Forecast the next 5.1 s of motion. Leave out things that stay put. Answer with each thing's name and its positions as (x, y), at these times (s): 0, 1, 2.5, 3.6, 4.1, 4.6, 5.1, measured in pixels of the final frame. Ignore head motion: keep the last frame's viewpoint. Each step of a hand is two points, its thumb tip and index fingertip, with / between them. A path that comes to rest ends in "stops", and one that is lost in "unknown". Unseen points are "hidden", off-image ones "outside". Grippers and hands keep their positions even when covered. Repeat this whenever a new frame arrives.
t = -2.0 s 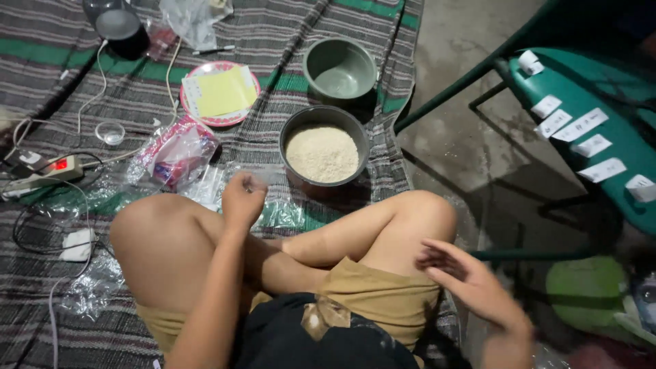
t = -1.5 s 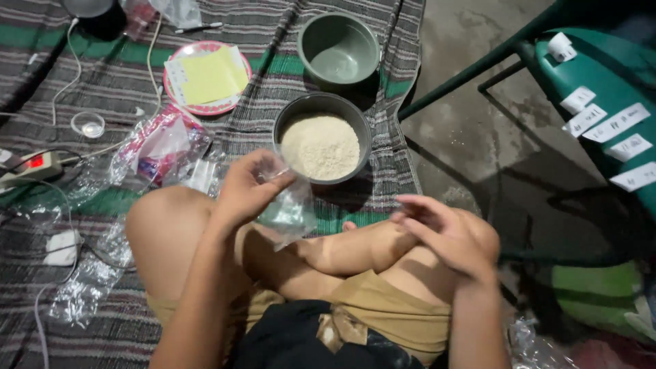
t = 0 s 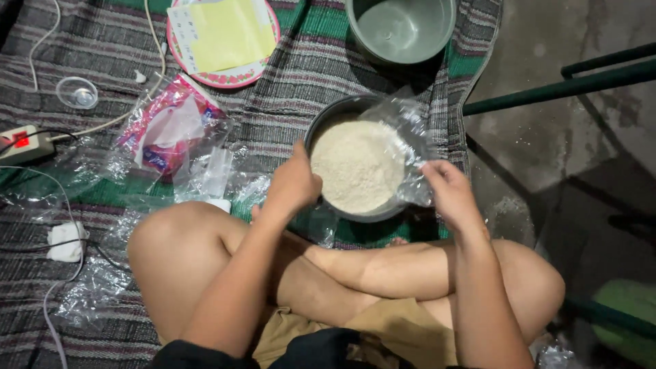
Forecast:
small clear plastic bag: (402, 144) (361, 158) (389, 169) (378, 165) (355, 173) stops
dark pot of rice: (364, 159) (376, 178) (334, 165) (402, 187) stops
left hand: (314, 175)/(298, 146) (347, 137)/(344, 131) (290, 156)/(275, 137) (341, 203)/(347, 169) (306, 158)/(307, 155) (299, 154)/(308, 151) (304, 159)/(291, 137)
right hand: (424, 167)/(420, 168) (387, 193)/(387, 167) (435, 162)/(428, 156) (418, 150)/(409, 152) (414, 150)/(412, 162) (416, 149)/(410, 161) (421, 146)/(413, 154)

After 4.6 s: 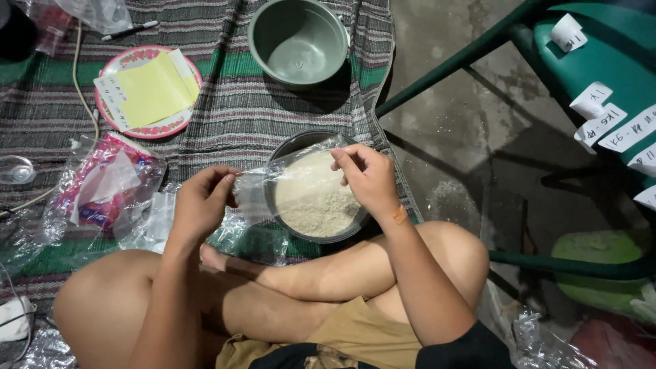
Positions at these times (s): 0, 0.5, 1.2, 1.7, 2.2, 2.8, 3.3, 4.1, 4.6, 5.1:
small clear plastic bag: (287, 179) (287, 183) (286, 162) (284, 161) (276, 164) (299, 195) (301, 196) (303, 204) stops
left hand: (230, 178)/(240, 173) (237, 181)/(223, 163) (243, 185)/(233, 170) (228, 173)/(231, 177) (224, 170)/(224, 179) (283, 188)/(253, 156) (304, 216)/(292, 169) (301, 222)/(301, 174) (302, 218)/(299, 169) (301, 213)/(295, 171)
right hand: (334, 149)/(333, 162) (338, 145)/(334, 154) (339, 146)/(334, 147) (339, 145)/(333, 146) (335, 148)/(331, 150) (321, 162)/(313, 167) (318, 168)/(310, 175) (314, 198)/(301, 192) stops

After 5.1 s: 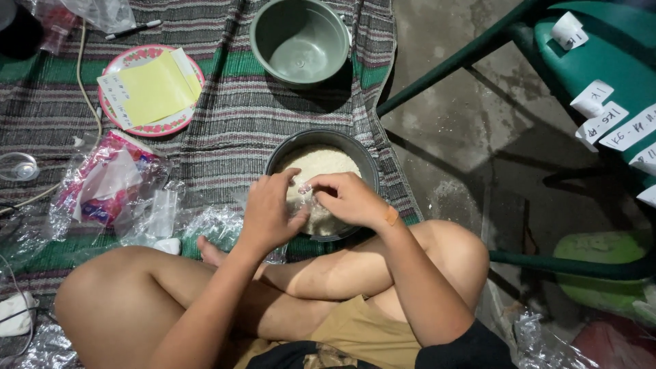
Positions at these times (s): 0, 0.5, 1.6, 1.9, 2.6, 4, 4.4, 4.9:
small clear plastic bag: (303, 201) (293, 191) (248, 166) (258, 169) (258, 172) stops
left hand: (303, 211)/(297, 169) (302, 198)/(291, 156) (259, 178)/(230, 136) (267, 183)/(243, 141) (263, 188)/(246, 143) stops
right hand: (320, 195)/(303, 191) (378, 157)/(378, 148) (364, 163)/(349, 150) (323, 179)/(313, 166) (322, 186)/(315, 170) (308, 192)/(300, 174) (308, 201)/(303, 185) (302, 205)/(298, 177)

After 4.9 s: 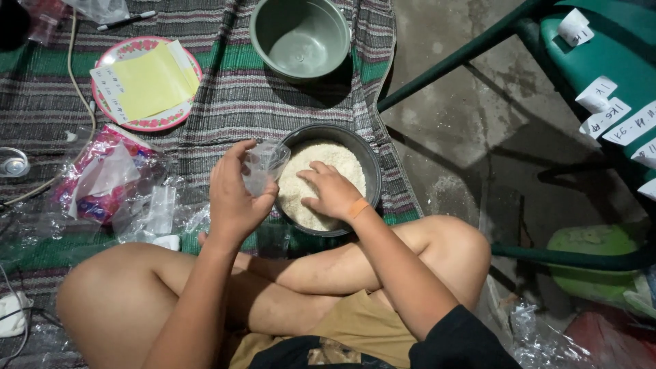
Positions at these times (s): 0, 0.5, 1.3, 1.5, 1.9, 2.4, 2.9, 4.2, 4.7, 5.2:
small clear plastic bag: (263, 170) (264, 170) (264, 170) (265, 170) (266, 170) (266, 170) (266, 169) (291, 188) (292, 187) (286, 187)
left hand: (269, 184)/(253, 142) (270, 182)/(253, 142) (270, 183)/(253, 143) (269, 182)/(253, 143) (271, 183)/(254, 143) (271, 183)/(255, 143) (271, 183)/(255, 143) (295, 199)/(287, 159) (297, 197)/(290, 158) (297, 192)/(285, 158)
right hand: (303, 201)/(299, 173) (304, 200)/(300, 175) (305, 201)/(299, 175) (304, 200)/(299, 175) (304, 199)/(300, 174) (304, 200)/(299, 174) (304, 200)/(299, 174) (314, 188)/(308, 165) (317, 187)/(319, 160) (331, 160)/(343, 168)

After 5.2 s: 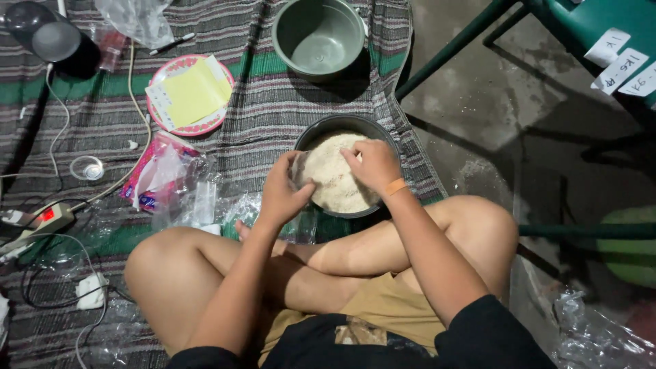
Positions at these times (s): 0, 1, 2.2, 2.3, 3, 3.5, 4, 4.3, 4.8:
small clear plastic bag: (302, 179) (292, 189) (292, 199) (292, 199) (288, 194) (288, 187) stops
left hand: (312, 184)/(301, 153) (301, 190)/(294, 170) (306, 204)/(298, 177) (306, 204)/(298, 177) (301, 201)/(294, 173) (296, 197)/(287, 165) (301, 195)/(284, 158) (301, 195)/(287, 158) (302, 196)/(289, 160)
right hand: (344, 154)/(357, 161) (365, 155)/(376, 152) (359, 154)/(371, 154) (359, 154)/(371, 154) (356, 152)/(365, 141) (352, 149)/(352, 142) (328, 190)/(331, 170) (333, 191)/(331, 180) (331, 167)/(336, 170)

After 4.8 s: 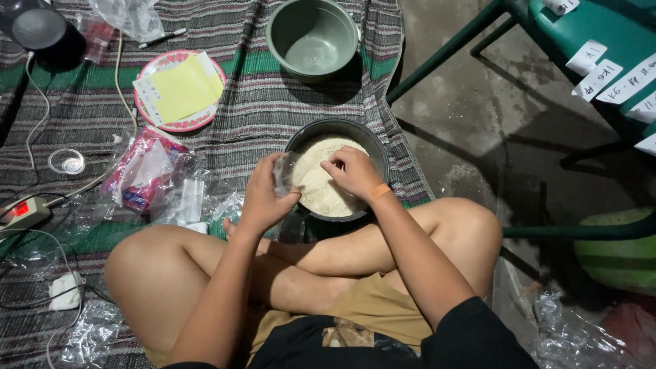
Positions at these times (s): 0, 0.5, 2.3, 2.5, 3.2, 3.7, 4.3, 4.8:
small clear plastic bag: (286, 179) (295, 182) (313, 171) (313, 172) (317, 173) (312, 167) (318, 167) (316, 160)
left hand: (297, 192)/(285, 157) (302, 197)/(292, 160) outside outside outside outside (326, 200)/(296, 143) (318, 184)/(320, 119)
right hand: (326, 165)/(331, 168) (304, 187)/(301, 176) (330, 168)/(327, 165) (330, 171)/(328, 168) (335, 171)/(332, 167) (328, 167)/(326, 163) (324, 157)/(324, 162) (326, 151)/(313, 157)

